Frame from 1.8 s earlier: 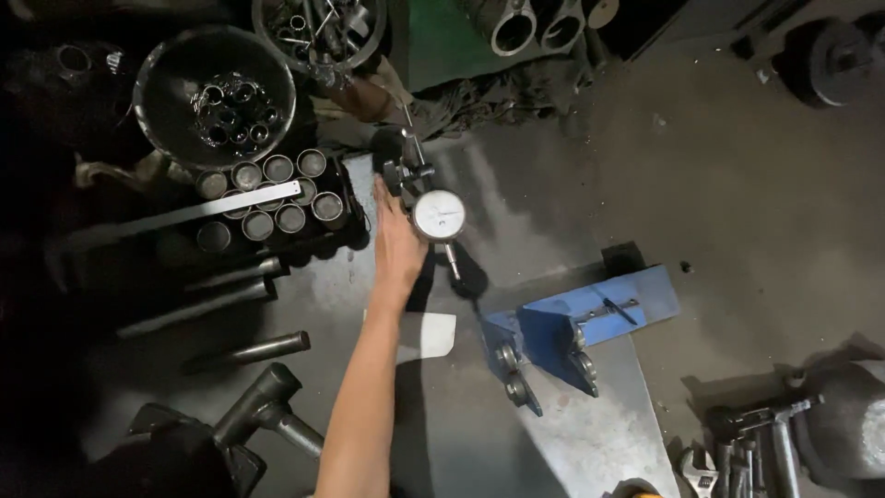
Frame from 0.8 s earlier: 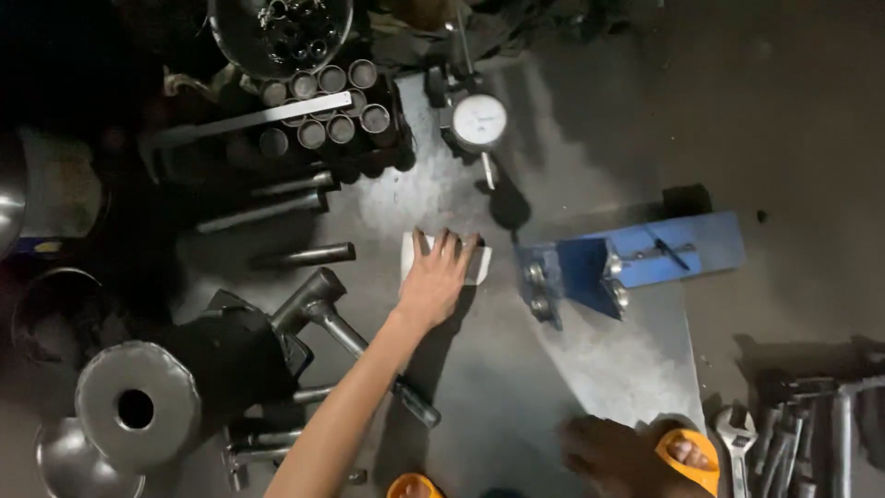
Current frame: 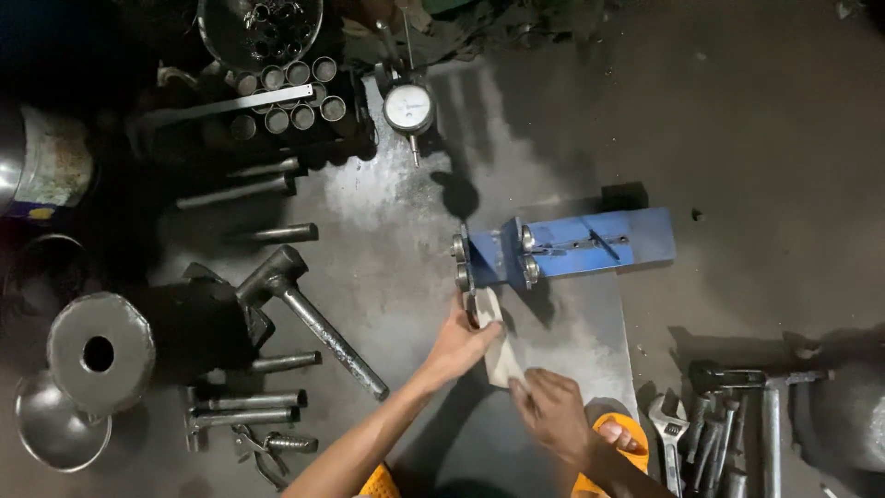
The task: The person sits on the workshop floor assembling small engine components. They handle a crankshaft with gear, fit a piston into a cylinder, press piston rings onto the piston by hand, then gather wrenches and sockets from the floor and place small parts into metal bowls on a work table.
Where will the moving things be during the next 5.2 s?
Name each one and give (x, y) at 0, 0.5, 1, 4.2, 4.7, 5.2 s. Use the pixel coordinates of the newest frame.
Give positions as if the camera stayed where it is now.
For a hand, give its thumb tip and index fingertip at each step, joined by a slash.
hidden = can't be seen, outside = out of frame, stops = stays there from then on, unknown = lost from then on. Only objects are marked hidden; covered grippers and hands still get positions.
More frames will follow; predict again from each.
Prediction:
white cloth: (496, 339) (495, 254) (495, 254) hidden hidden hidden
left hand: (499, 329)/(463, 288) (473, 314)/(440, 276) (488, 266)/(458, 224) unknown
right hand: (508, 392)/(518, 385) (523, 313)/(519, 310) (604, 280)/(583, 215) unknown

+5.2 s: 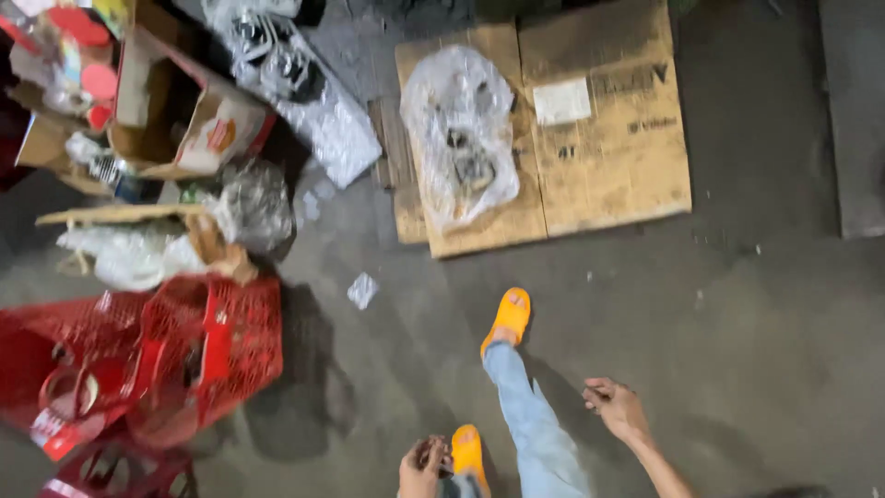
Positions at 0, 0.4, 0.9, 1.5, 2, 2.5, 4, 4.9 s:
crankshaft with gear and connecting rod: hidden hidden (473, 109) (472, 102) (488, 95) (498, 81) (452, 205) (431, 190)
left hand: (440, 438)/(445, 437) (467, 267)/(465, 262) (466, 230)/(461, 206) (460, 228)/(465, 205) (455, 230)/(460, 207) (469, 246)/(468, 228) (414, 176)/(436, 177) (372, 178)/(395, 167)
right hand: (587, 388)/(587, 380) (510, 166)/(519, 170) (524, 87)/(520, 83) (470, 126)/(464, 117) (482, 110)/(493, 121) (479, 97)/(493, 90) (456, 211)/(453, 183) (491, 177)/(485, 172)

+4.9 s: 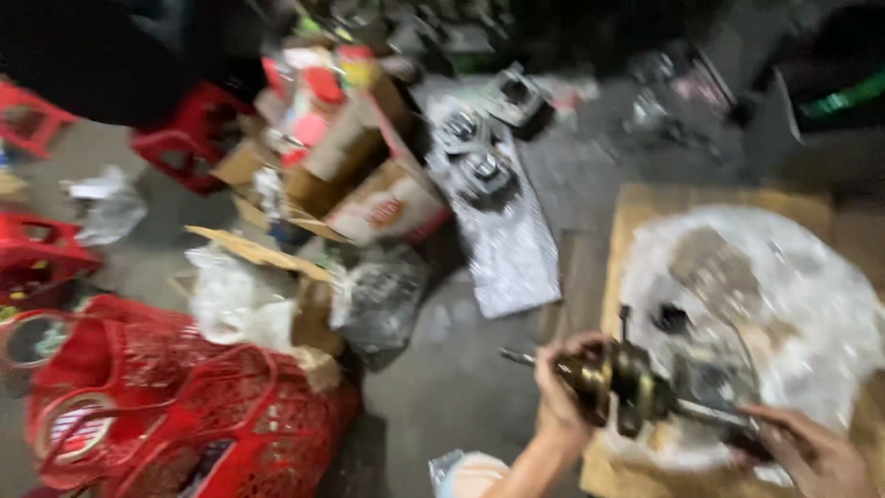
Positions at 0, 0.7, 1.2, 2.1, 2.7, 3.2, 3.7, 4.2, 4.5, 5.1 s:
crankshaft with gear and connecting rod: (618, 386) (634, 376) (631, 377) (634, 381) (602, 399) (602, 458) (617, 482) outside outside hidden
left hand: (551, 342)/(597, 340) (562, 342)/(589, 354) (562, 340)/(595, 347) (566, 344)/(606, 345) (560, 344)/(607, 345) (608, 373)/(661, 413) (627, 392)/(643, 415) outside outside unknown
right hand: (756, 422)/(738, 404) (754, 386)/(747, 391) (750, 395)/(739, 393) (748, 402)/(741, 404) (785, 413)/(748, 415) (676, 427)/(662, 408) (663, 480)/(660, 451) outside outside unknown

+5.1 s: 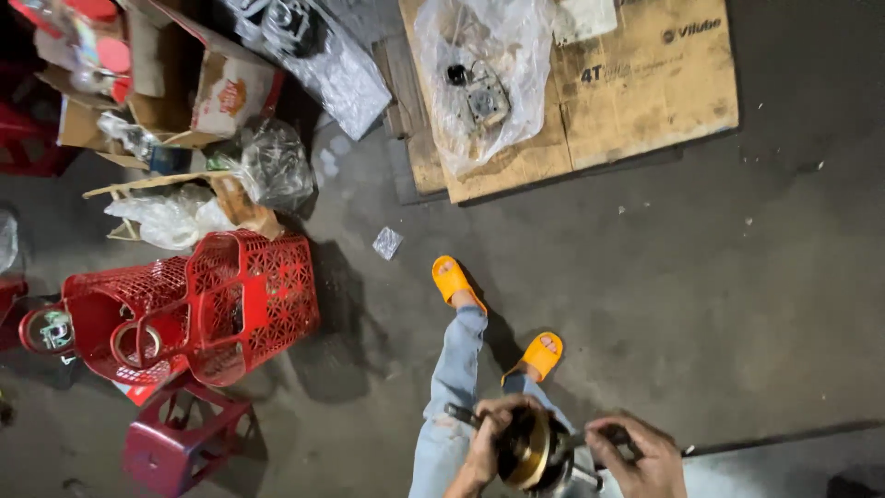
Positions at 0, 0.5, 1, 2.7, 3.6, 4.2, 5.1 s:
crankshaft with gear and connecting rod: (532, 448) outside outside hidden (404, 366) stops
black piston: (456, 75) (456, 75) (456, 75) (453, 76) (335, 189) (324, 196) (345, 199)
left hand: (502, 420)/(528, 412) outside/(516, 496) outside unknown
right hand: (595, 437)/(598, 430) (568, 496)/(573, 490) outside (445, 77)/(447, 63) (317, 171)/(327, 162) (309, 199)/(312, 165) (336, 204)/(335, 168)

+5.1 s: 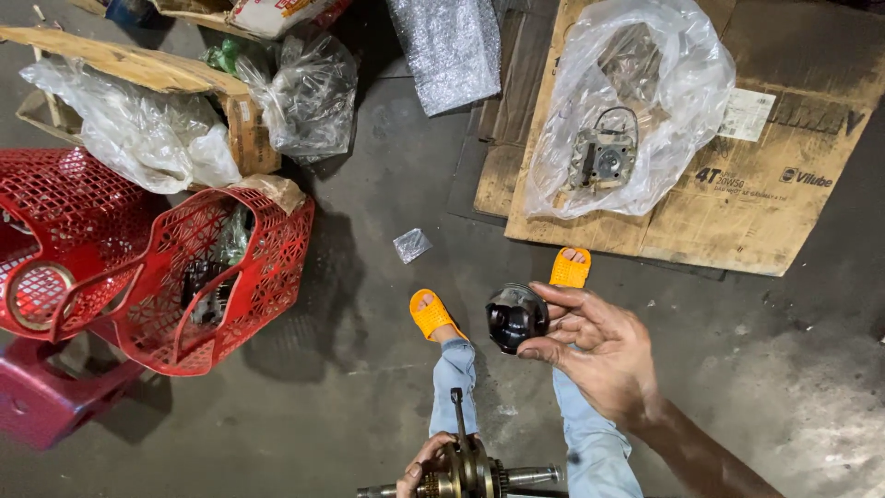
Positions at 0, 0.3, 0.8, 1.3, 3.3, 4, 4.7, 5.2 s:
crankshaft with gear and connecting rod: (465, 473) (468, 474) (471, 473) (469, 465) hidden (456, 349) (468, 332) (430, 296)
black piston: (516, 317) (529, 320) (535, 318) (540, 293) hidden hidden (518, 266) (518, 266)
piston pin in small plastic wrapper: hidden hidden hidden hidden outside (514, 267) (474, 259) (474, 259)
right hand: (532, 353)/(537, 289) (549, 355)/(551, 293) (552, 354)/(561, 291) (556, 323)/(566, 266) outside (520, 271)/(518, 263) (476, 293)/(475, 277) (436, 317)/(439, 311)

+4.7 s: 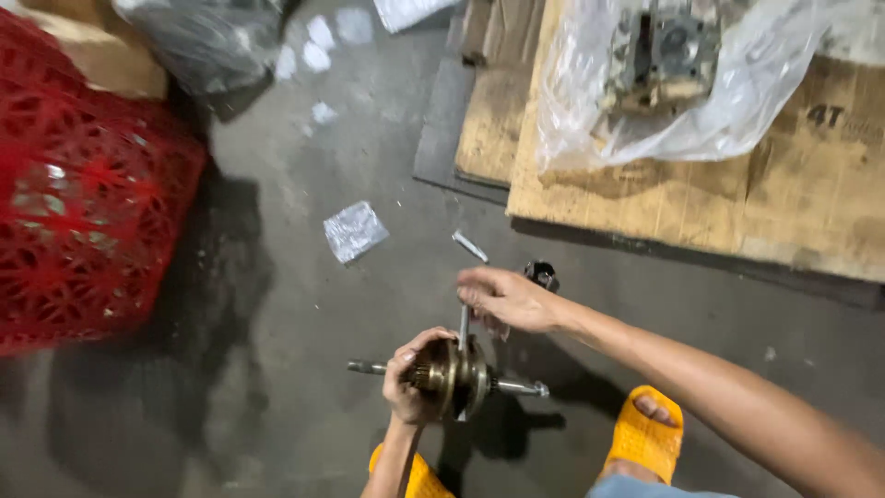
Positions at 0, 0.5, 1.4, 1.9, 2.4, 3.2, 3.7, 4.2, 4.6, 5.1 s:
crankshaft with gear and connecting rod: (454, 378) (387, 304) (380, 257) stops
piston pin in small plastic wrapper: (470, 246) (470, 246) (465, 243) (500, 275) (489, 286) (482, 294) (481, 287) (485, 296) (506, 335) (505, 369)
left hand: (405, 355)/(445, 338) (345, 311)/(378, 286) (386, 302)/(355, 251) (475, 287)/(478, 274) (476, 303)/(474, 293) (468, 303)/(464, 285) (479, 296)/(473, 282) (477, 298)/(472, 286) (482, 313)/(487, 315) (452, 306)/(456, 301)
right hand: (470, 290)/(468, 266) (387, 329)/(394, 316) (474, 259)/(485, 238) (512, 285)/(504, 265) (510, 279)/(501, 268) (497, 289)/(491, 285) (488, 291)/(486, 282) (492, 287)/(490, 281) (510, 314)/(509, 306) (506, 357)/(505, 354)

